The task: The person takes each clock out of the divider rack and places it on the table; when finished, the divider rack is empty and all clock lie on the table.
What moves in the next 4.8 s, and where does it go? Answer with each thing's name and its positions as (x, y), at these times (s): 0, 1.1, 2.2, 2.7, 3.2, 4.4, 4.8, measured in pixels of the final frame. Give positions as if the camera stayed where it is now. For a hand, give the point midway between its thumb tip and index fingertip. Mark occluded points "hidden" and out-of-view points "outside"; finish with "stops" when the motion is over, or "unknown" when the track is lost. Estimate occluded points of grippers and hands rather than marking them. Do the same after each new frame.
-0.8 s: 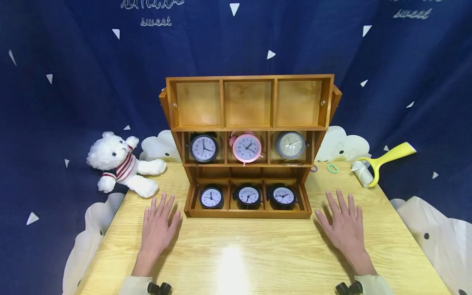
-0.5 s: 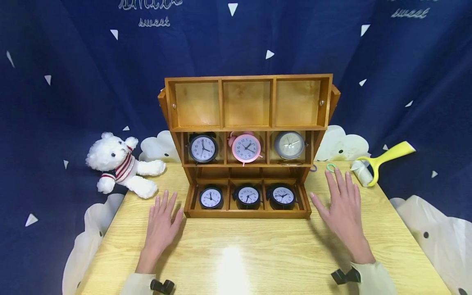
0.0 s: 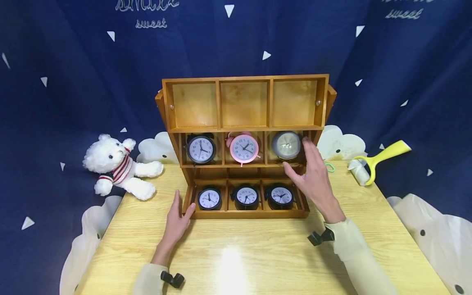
gray round alarm clock: (287, 145) (285, 145) (285, 146) (290, 146) (297, 149) (325, 171) (336, 176)
right hand: (296, 152) (286, 146) (288, 145) (292, 146) (298, 149) (328, 171) (337, 176)

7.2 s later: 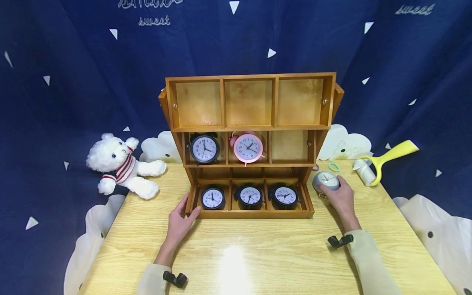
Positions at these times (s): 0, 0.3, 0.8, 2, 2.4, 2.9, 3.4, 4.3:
right hand: (329, 181) (331, 182) (338, 182) (307, 167) (285, 164) (263, 157) (249, 153) (246, 149)

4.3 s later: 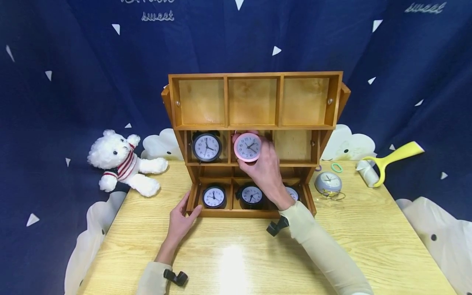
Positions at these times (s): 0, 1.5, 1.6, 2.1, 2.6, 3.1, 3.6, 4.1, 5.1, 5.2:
pink twin-bell alarm clock: (248, 147) (256, 149) (259, 151) (278, 160) (305, 168) (340, 178) (365, 179) (366, 183) (358, 190) (358, 189)
right hand: (249, 148) (259, 151) (262, 153) (283, 162) (310, 171) (346, 181) (369, 182) (370, 184) (359, 191) (359, 190)

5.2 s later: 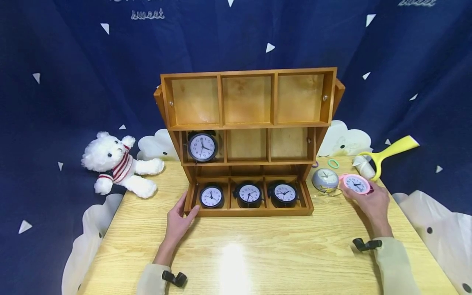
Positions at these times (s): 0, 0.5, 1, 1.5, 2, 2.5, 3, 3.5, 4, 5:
right hand: (356, 185) (359, 182) (356, 179) (342, 182) (322, 187) (301, 192) (291, 193) (288, 193) (284, 197) (290, 191)

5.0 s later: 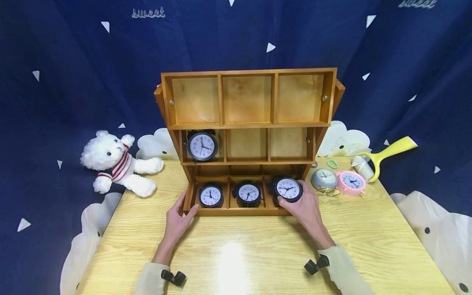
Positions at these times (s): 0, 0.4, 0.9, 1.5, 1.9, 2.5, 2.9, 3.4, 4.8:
black twin-bell alarm clock: (288, 189) (293, 190) (302, 190) (318, 191) (336, 192) (371, 201) (388, 211) stops
right hand: (290, 191) (296, 191) (306, 190) (321, 192) (341, 193) (376, 201) (391, 212) (390, 215) (400, 206)

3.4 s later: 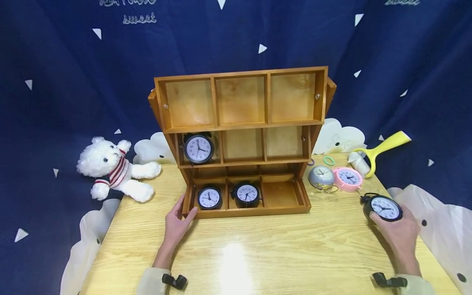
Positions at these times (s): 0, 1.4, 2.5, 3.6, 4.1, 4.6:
right hand: (387, 210) (396, 201) (332, 187) (274, 190) (258, 190) (251, 192)

